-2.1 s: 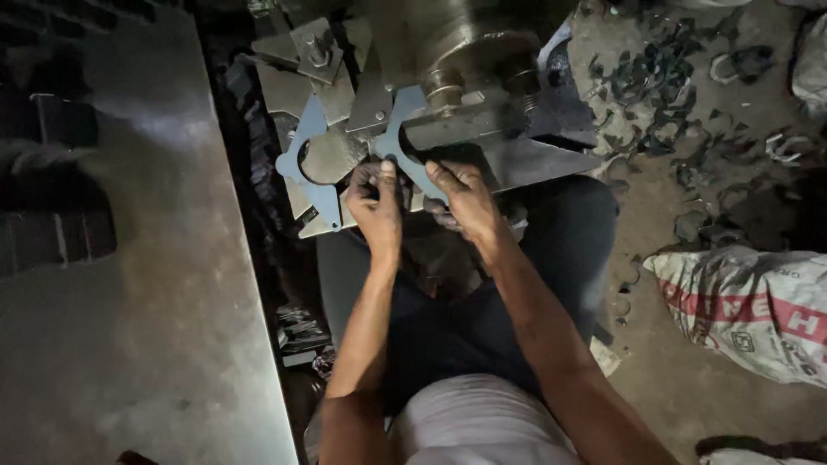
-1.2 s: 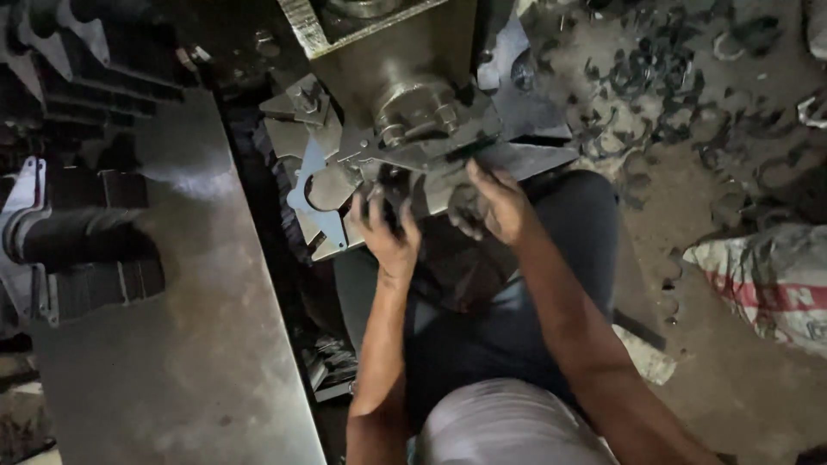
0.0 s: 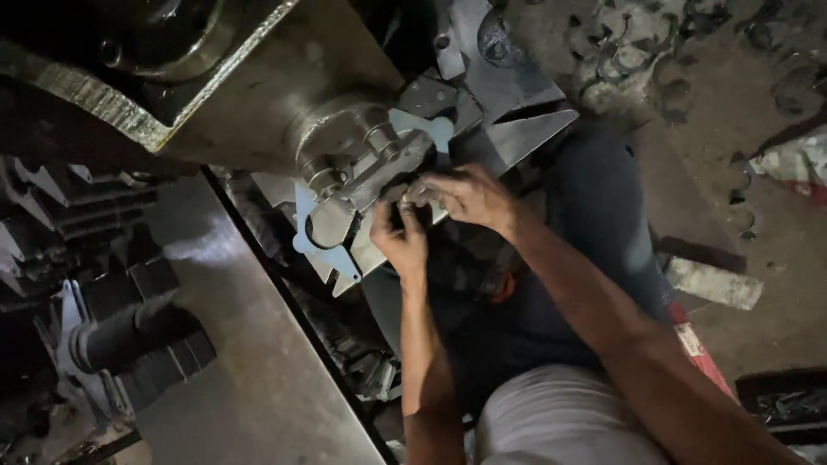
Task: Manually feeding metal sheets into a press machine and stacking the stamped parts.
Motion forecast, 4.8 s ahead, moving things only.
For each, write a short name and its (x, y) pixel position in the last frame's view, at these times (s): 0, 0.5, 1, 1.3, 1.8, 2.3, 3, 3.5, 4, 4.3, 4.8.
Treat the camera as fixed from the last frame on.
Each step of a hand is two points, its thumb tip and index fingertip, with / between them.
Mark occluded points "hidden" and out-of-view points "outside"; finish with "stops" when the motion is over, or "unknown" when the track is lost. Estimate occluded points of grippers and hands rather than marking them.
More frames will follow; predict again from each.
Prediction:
curved notched metal plate: (434, 133) (432, 131) (408, 140) (407, 132) (385, 159) (389, 166) (391, 149) hidden hidden hidden hidden
curved notched metal plate: (305, 242) (305, 242) (305, 242) (305, 242) (305, 242) (305, 242) (305, 242) (298, 220) (316, 222) (376, 225) (383, 202)
left hand: (404, 198)/(405, 188) (413, 201)/(405, 200) (413, 188)/(411, 159) (383, 182)/(368, 163) (374, 210)/(365, 203) (371, 208)/(363, 203) (348, 224)/(342, 218) (305, 247)/(276, 246) (300, 232)/(301, 243) (369, 239)/(349, 242) (378, 220)/(389, 223)
right hand: (440, 190)/(424, 174) (432, 185)/(414, 179) (437, 166)/(441, 131) (434, 177)/(437, 141) (443, 164)/(425, 147) (437, 166)/(432, 147) (440, 164)/(437, 147) (499, 117)/(503, 116) (417, 205)/(418, 200) (439, 216)/(449, 234) (422, 211)/(424, 226)

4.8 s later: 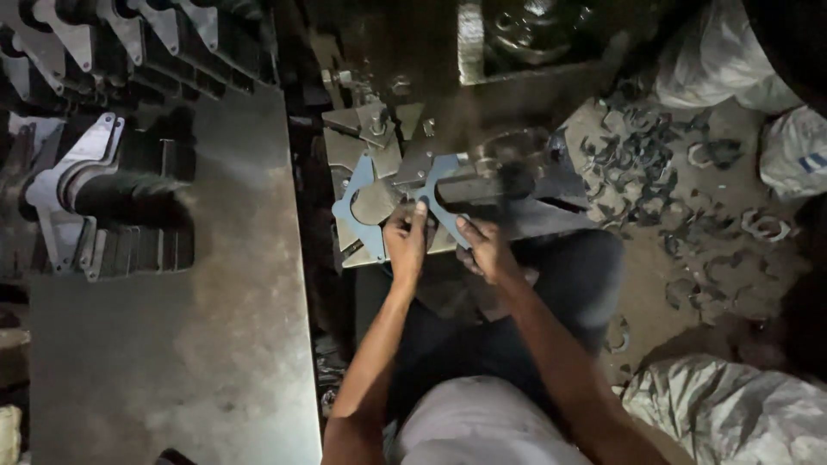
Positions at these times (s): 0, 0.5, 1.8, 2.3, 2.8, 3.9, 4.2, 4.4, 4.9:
curved notched metal plate: (430, 194) (431, 192) (520, 170) (525, 176) (507, 158) (476, 165) (469, 162) (469, 165) (573, 151)
curved notched metal plate: (344, 209) (344, 209) (344, 209) (344, 209) (344, 209) (344, 209) (344, 209) (344, 209) (334, 184)
left hand: (420, 205)/(425, 214) (432, 219)/(430, 218) (457, 213)/(457, 209) (457, 218)/(460, 210) (470, 189)/(493, 160) (430, 195)/(425, 185) (428, 191)/(419, 188) (425, 188)/(409, 174) (314, 206)/(313, 215)
right hand: (461, 219)/(452, 233) (461, 216)/(455, 231) (481, 215)/(474, 200) (478, 215)/(477, 198) (491, 199)/(504, 182) (500, 191)/(499, 173) (493, 188)/(490, 179) (490, 186)/(510, 179) (582, 168)/(566, 180)

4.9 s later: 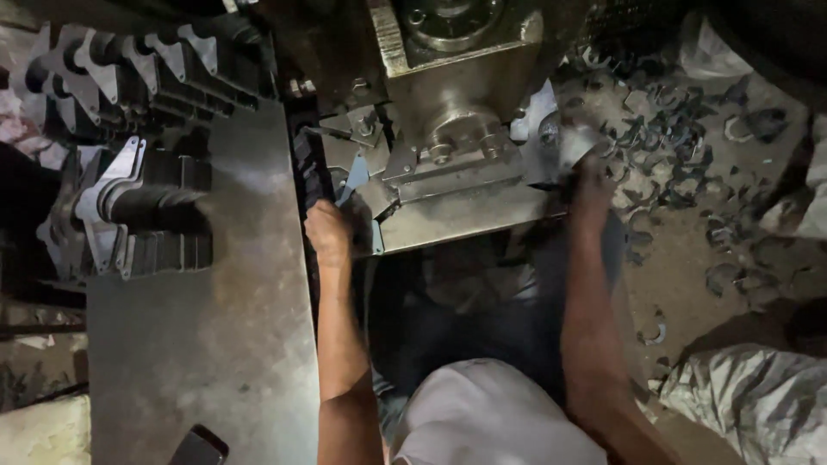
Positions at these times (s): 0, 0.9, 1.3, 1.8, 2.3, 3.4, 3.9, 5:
curved notched metal plate: (349, 185) (423, 217) (425, 192) (424, 192) (460, 176) (497, 171) (480, 173) (458, 163)
left hand: (331, 205)/(330, 214) (422, 213)/(421, 208) (422, 216)/(420, 220) (431, 227)/(423, 222) (436, 205)/(436, 183) (449, 215)/(449, 205) (462, 201)/(479, 180) (426, 190)/(421, 183)
right hand: (590, 160)/(575, 173) (459, 245)/(451, 261) (457, 222)/(454, 235) (458, 212)/(456, 226) (492, 192)/(475, 193) (467, 215)/(464, 198) (491, 198)/(499, 182) (489, 185)/(486, 178)

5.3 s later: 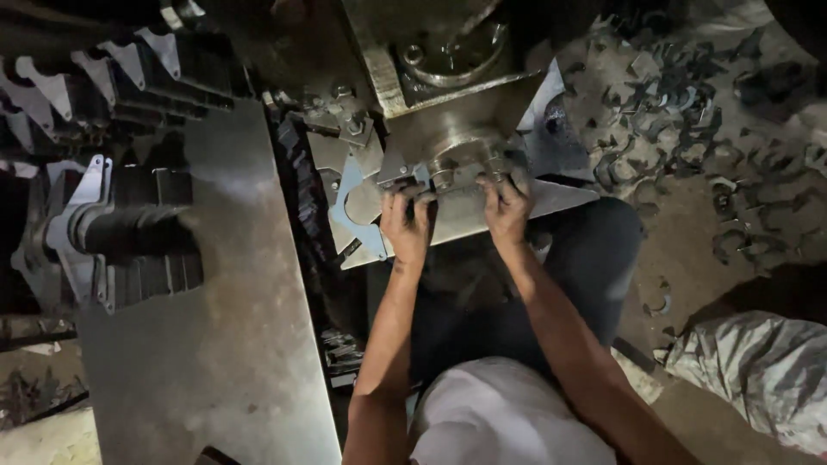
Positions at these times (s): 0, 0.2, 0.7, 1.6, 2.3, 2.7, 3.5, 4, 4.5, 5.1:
curved notched metal plate: (340, 213) (340, 213) (337, 192) (415, 194) (414, 191) (444, 184) (488, 166) (487, 159) (473, 163) (448, 168)
left hand: (423, 195)/(421, 192) (420, 197)/(412, 194) (327, 214)/(323, 225) (410, 207)/(415, 218) (422, 223)/(411, 213) (434, 214)/(430, 189) (436, 215)/(441, 209) (447, 230)/(442, 225) (467, 187)/(475, 164) (420, 208)/(417, 204)
right hand: (485, 180)/(484, 174) (480, 179)/(484, 170) (550, 163)/(557, 166) (444, 219)/(445, 237) (451, 205)/(443, 212) (473, 198)/(466, 204) (470, 213)/(464, 193) (466, 203)/(453, 185) (480, 194)/(491, 177) (486, 191)/(480, 186)

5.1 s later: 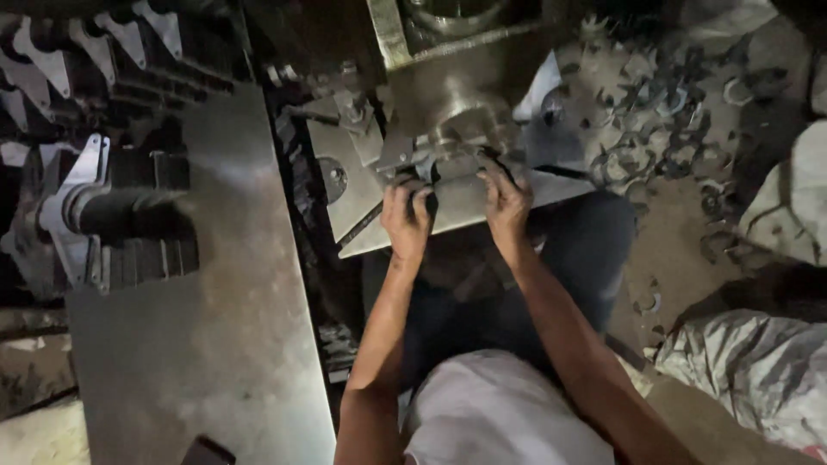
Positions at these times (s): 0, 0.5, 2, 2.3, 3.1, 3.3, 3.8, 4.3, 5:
left hand: (420, 189)/(418, 185) (420, 187)/(421, 184) (307, 259)/(297, 250) (340, 247)/(331, 235) (301, 239)/(284, 229) (303, 246)/(296, 238) (308, 248)/(296, 242) (311, 258)/(305, 244) (336, 249)/(322, 239)
right hand: (487, 175)/(482, 169) (490, 168)/(486, 154) (381, 260)/(378, 244) (362, 274)/(358, 266) (413, 214)/(412, 214) (428, 220)/(423, 217) (407, 236)/(405, 235) (361, 255)/(356, 251) (85, 292)/(53, 238)

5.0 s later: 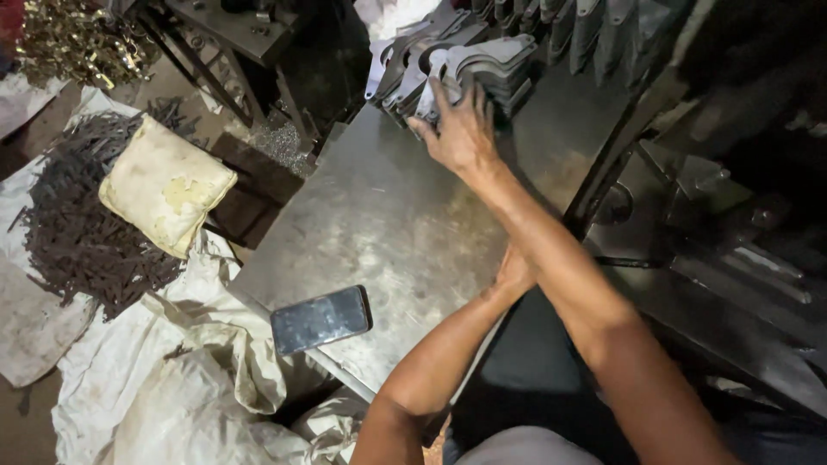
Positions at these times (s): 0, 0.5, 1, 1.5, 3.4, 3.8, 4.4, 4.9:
tall stack of notched metal plates: (478, 78) (492, 56) (496, 60) (495, 67) (367, 134) stops
left hand: (553, 245)/(546, 227) (561, 258)/(555, 229) (558, 274)/(565, 245) (440, 114)/(421, 97) (522, 138)/(486, 119) (538, 140)/(511, 126) (581, 163)/(556, 142) unknown
right hand: (412, 122)/(435, 73) (444, 104)/(456, 72) (430, 145)/(484, 80) (438, 140)/(480, 100) unknown

